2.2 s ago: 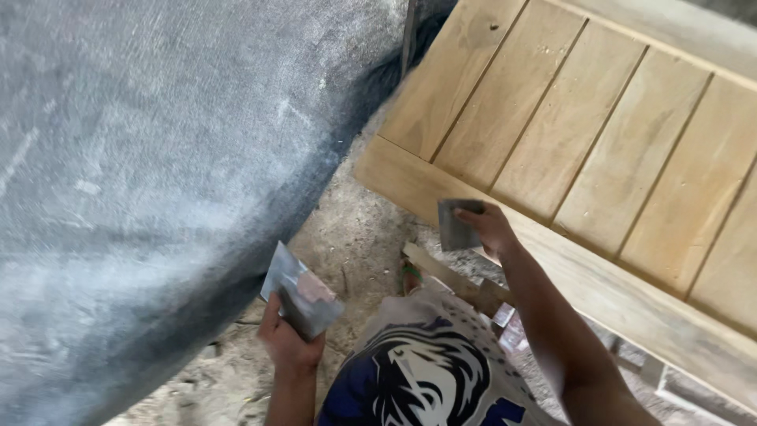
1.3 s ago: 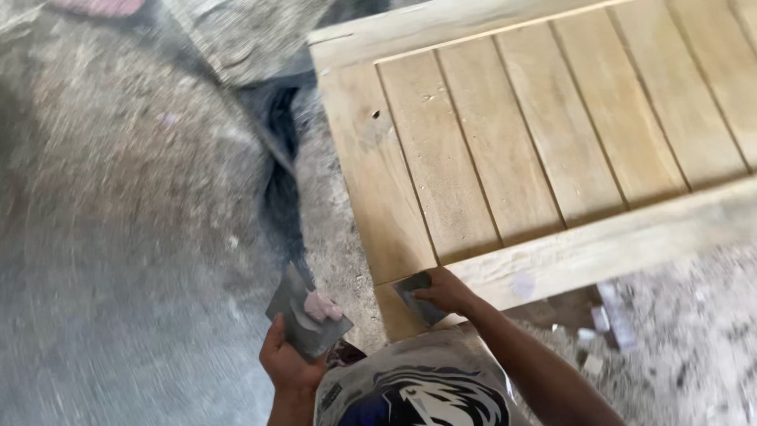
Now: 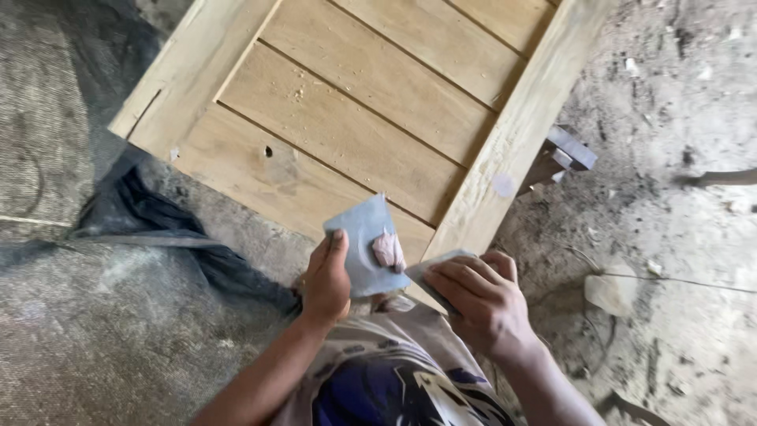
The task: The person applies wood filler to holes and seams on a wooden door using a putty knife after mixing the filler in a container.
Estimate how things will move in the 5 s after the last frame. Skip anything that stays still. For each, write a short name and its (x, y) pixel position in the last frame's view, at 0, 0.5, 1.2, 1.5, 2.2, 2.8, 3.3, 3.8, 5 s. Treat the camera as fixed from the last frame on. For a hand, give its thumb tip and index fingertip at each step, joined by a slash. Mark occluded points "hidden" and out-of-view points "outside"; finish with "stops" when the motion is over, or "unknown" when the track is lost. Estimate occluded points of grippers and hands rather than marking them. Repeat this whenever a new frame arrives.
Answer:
large metal putty scraper plate: (365, 246) (347, 221) (294, 245) (300, 250) (297, 256) (276, 260) (272, 261) (255, 281) (299, 302)
small metal putty knife blade: (440, 277) (423, 280) (450, 242) (443, 244) (440, 266) (453, 229) (426, 282) (447, 243) (416, 266)
left hand: (337, 226)/(357, 220) (312, 214)/(344, 219) (256, 237)/(279, 228) (261, 244)/(284, 234) (262, 248)/(284, 238) (242, 255)/(267, 243) (249, 257)/(267, 246) (230, 281)/(245, 266) (270, 301)/(289, 283)
right hand: (431, 288)/(429, 269) (430, 276)/(411, 277) (444, 253)/(438, 252) (438, 257)/(434, 257) (436, 285)/(428, 286) (462, 238)/(445, 235) (417, 297)/(412, 284) (446, 256)/(434, 256) (413, 264)/(418, 272)

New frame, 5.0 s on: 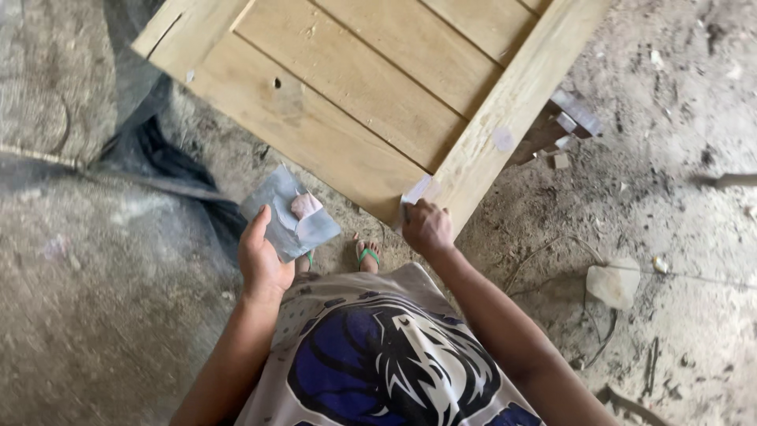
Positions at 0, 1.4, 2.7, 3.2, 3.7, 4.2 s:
large metal putty scraper plate: (289, 213) (326, 117) (297, 130) (318, 116) (280, 61) (196, 125)
small metal putty knife blade: (408, 209) (477, 163) (510, 107) (470, 177) (316, 153) (252, 89)
left hand: (261, 206)/(281, 195) (304, 113)/(315, 105) (276, 121)/(283, 115) (294, 108)/(303, 96) (256, 49)/(274, 47) (177, 92)/(215, 92)
right hand: (405, 206)/(410, 217) (484, 171)/(467, 160) (505, 108)/(501, 119) (471, 177)/(459, 170) (320, 166)/(315, 145) (249, 97)/(257, 80)

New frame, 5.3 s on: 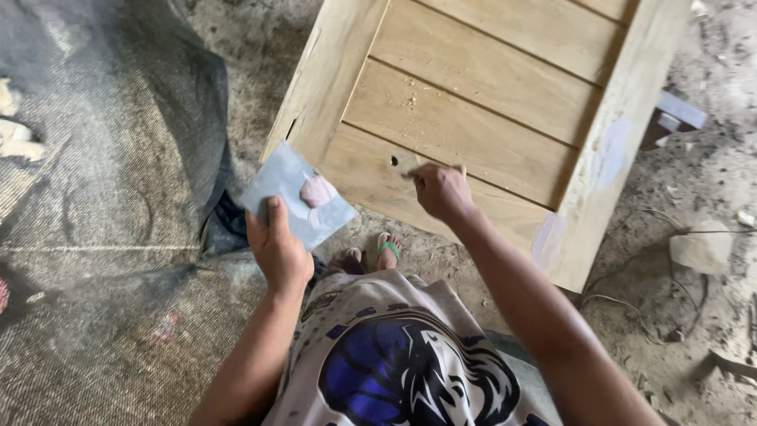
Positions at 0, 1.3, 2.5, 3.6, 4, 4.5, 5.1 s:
large metal putty scraper plate: (297, 196) (287, 141) (252, 193) (272, 170) (266, 164) (258, 170) (269, 177)
small metal putty knife blade: (414, 175) (372, 183) (413, 151) (429, 177) (443, 181) (387, 158) (427, 190)
left hand: (274, 202)/(273, 188) (262, 146)/(286, 156) (222, 197)/(243, 193) (238, 166)/(256, 159) (232, 158)/(251, 153) (223, 164)/(239, 158) (233, 170)/(250, 165)
right hand: (416, 179)/(408, 179) (376, 185)/(369, 184) (407, 163)/(401, 169) (433, 197)/(429, 173) (447, 195)/(444, 180) (388, 175)/(393, 169) (444, 199)/(433, 186)

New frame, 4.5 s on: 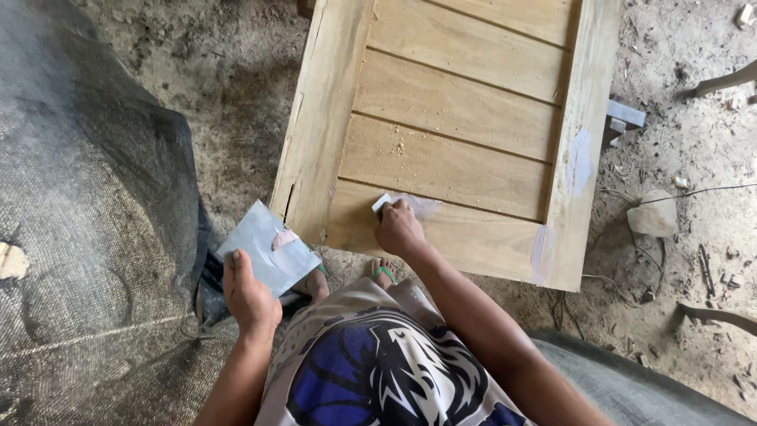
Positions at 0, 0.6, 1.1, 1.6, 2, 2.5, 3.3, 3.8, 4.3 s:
large metal putty scraper plate: (267, 248) (279, 254) (262, 266) (269, 262) (286, 261) (298, 268) (275, 267) (301, 222) (380, 243)
small metal putty knife blade: (382, 206) (425, 229) (425, 194) (386, 174) (399, 196) (460, 216) (436, 228) (367, 225) (381, 166)
left hand: (233, 253)/(245, 239) (245, 257)/(258, 244) (228, 275)/(236, 261) (234, 275)/(238, 267) (250, 269)/(254, 258) (265, 277)/(269, 263) (241, 285)/(246, 262) (275, 239)/(294, 243) (335, 236)/(355, 214)
right hand: (387, 223)/(389, 214) (443, 235)/(429, 224) (432, 197)/(434, 197) (396, 175)/(389, 176) (403, 201)/(389, 209) (469, 227)/(450, 229) (443, 232)/(426, 239) (381, 237)/(358, 220) (380, 132)/(338, 137)

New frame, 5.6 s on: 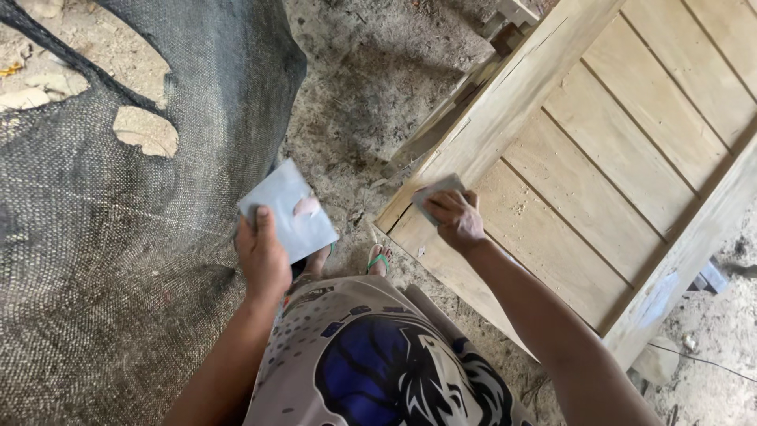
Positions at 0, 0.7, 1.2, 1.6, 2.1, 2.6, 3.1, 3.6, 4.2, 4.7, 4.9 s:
large metal putty scraper plate: (287, 212) (284, 249) (279, 248) (284, 232) (341, 197) (411, 229) (384, 188) (435, 197) (397, 183) (456, 215) (356, 167)
small metal putty knife blade: (436, 198) (418, 221) (421, 214) (403, 208) (406, 215) (482, 181) (478, 226) (442, 236) (403, 269) (538, 206) (598, 275)
left hand: (261, 209)/(273, 201) (258, 253)/(262, 236) (246, 254)/(260, 233) (251, 235)/(269, 217) (321, 205)/(333, 204) (382, 202)/(397, 181) (357, 177)/(379, 169) (421, 222)/(447, 172) (359, 222)/(379, 149) (416, 243)/(434, 191) (335, 157)/(364, 169)
right hand: (435, 210)/(424, 207) (419, 225)/(408, 227) (433, 224)/(418, 223) (409, 213)/(404, 213) (408, 227)/(400, 198) (503, 141)/(452, 118) (467, 237)/(470, 225) (433, 225)/(441, 232) (397, 263)/(403, 267) (544, 237)/(548, 226) (568, 267)/(580, 286)

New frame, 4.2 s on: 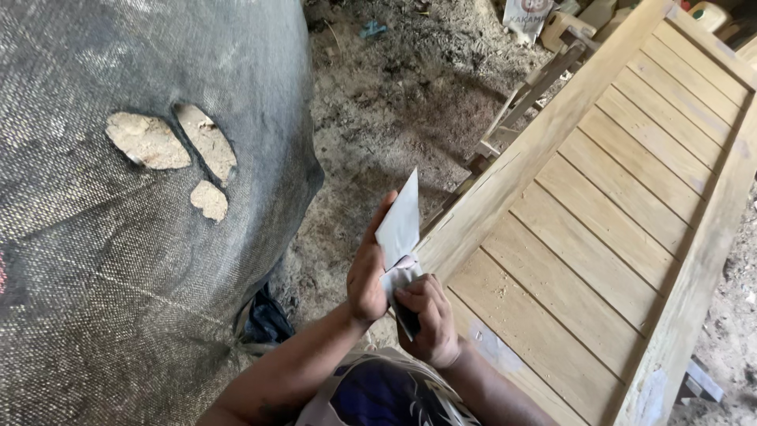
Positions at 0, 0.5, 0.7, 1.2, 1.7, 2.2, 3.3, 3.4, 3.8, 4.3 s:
large metal putty scraper plate: (400, 220) (441, 250) (369, 227) (407, 253) (435, 282) (426, 261) (410, 240) (373, 230) (269, 277) (267, 280)
small metal putty knife blade: (403, 298) (490, 228) (534, 270) (422, 300) (469, 221) (494, 270) (437, 278) (426, 296) (423, 279) (394, 317)
left hand: (373, 246)/(388, 199) (413, 269)/(425, 234) (354, 220)/(375, 229) (412, 251)/(422, 262) (413, 263)/(423, 246) (407, 248)/(418, 230) (399, 242)/(403, 220) (360, 237)/(359, 221) (260, 275)/(253, 270) (261, 275)/(243, 268)
right hand: (399, 296)/(404, 293) (497, 249)/(499, 242) (515, 268)/(523, 277) (411, 309)/(420, 311) (475, 191)/(470, 159) (512, 230)/(476, 213) (439, 278)/(427, 275) (431, 289)/(421, 286) (429, 282)/(428, 280) (397, 330)/(396, 307)

